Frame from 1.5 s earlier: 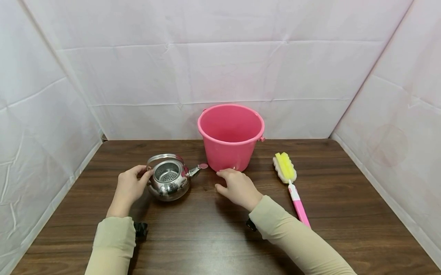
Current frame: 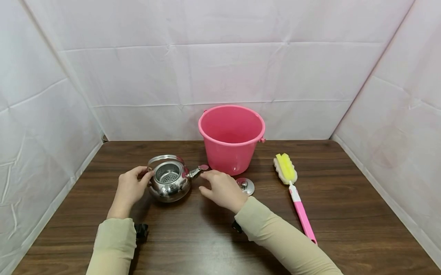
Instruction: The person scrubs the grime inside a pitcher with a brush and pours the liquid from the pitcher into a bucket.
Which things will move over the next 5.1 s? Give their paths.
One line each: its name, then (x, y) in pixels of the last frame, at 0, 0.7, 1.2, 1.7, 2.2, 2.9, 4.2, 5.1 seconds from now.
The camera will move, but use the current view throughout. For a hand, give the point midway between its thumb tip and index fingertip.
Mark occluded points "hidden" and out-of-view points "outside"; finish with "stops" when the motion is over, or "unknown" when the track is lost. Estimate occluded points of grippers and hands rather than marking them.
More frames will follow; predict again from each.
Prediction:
right hand: (203, 179) (197, 180) (191, 182) (188, 182) (184, 182) (180, 182) (172, 183) (172, 184)

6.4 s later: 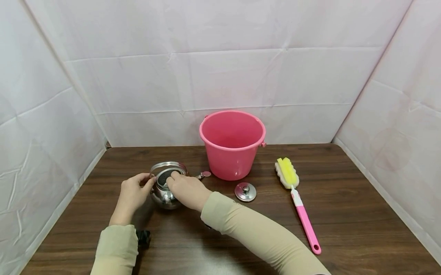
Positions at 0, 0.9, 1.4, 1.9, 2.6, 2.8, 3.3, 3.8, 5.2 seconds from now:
right hand: (177, 182) (177, 181) (177, 180) (177, 178) (178, 179) (178, 179) (181, 180) (180, 181) (186, 186)

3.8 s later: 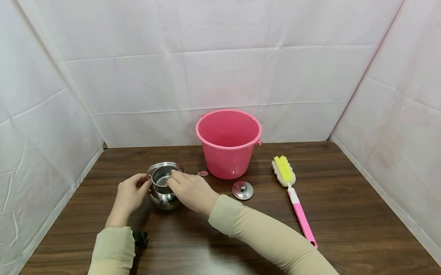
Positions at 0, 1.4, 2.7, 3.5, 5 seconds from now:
round metal strainer basket: (165, 178) (170, 182) (182, 182) (189, 182) (200, 183)
right hand: (177, 181) (182, 185) (193, 185) (198, 186) (208, 189)

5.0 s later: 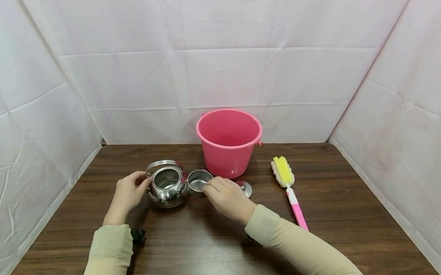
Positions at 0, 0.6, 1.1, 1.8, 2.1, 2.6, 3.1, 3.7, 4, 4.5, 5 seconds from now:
round metal strainer basket: (200, 182) (204, 182) (207, 183) (212, 183) (213, 183) (216, 183) (218, 185) (218, 188) (219, 190) stops
right hand: (208, 188) (211, 189) (214, 189) (218, 188) (220, 187) (222, 188) (224, 188) (224, 191) (225, 192) (225, 196) (223, 198)

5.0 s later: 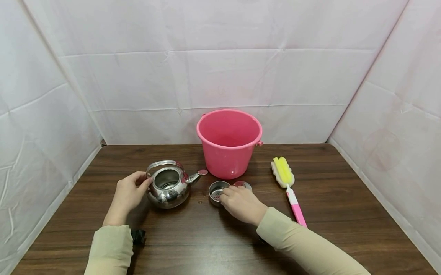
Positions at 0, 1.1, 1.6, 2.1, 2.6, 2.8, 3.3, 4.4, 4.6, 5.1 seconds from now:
right hand: (224, 198) (234, 189) (241, 188) (249, 189) (258, 187) (261, 187) (270, 187) (290, 202) (292, 204) (295, 204)

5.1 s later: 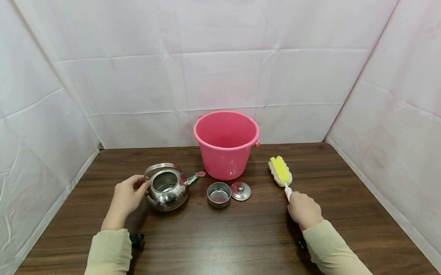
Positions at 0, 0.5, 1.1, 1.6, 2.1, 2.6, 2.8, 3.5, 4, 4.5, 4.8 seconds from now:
yellow sponge brush with pink handle: (289, 194) (289, 190) (289, 185) (287, 183) (287, 179) (284, 177) (283, 176) (276, 176) (268, 177) (260, 179) (255, 181)
right hand: (293, 203) (292, 200) (291, 195) (289, 193) (287, 187) (284, 184) (283, 183) (276, 182) (269, 183) (263, 185) (258, 187)

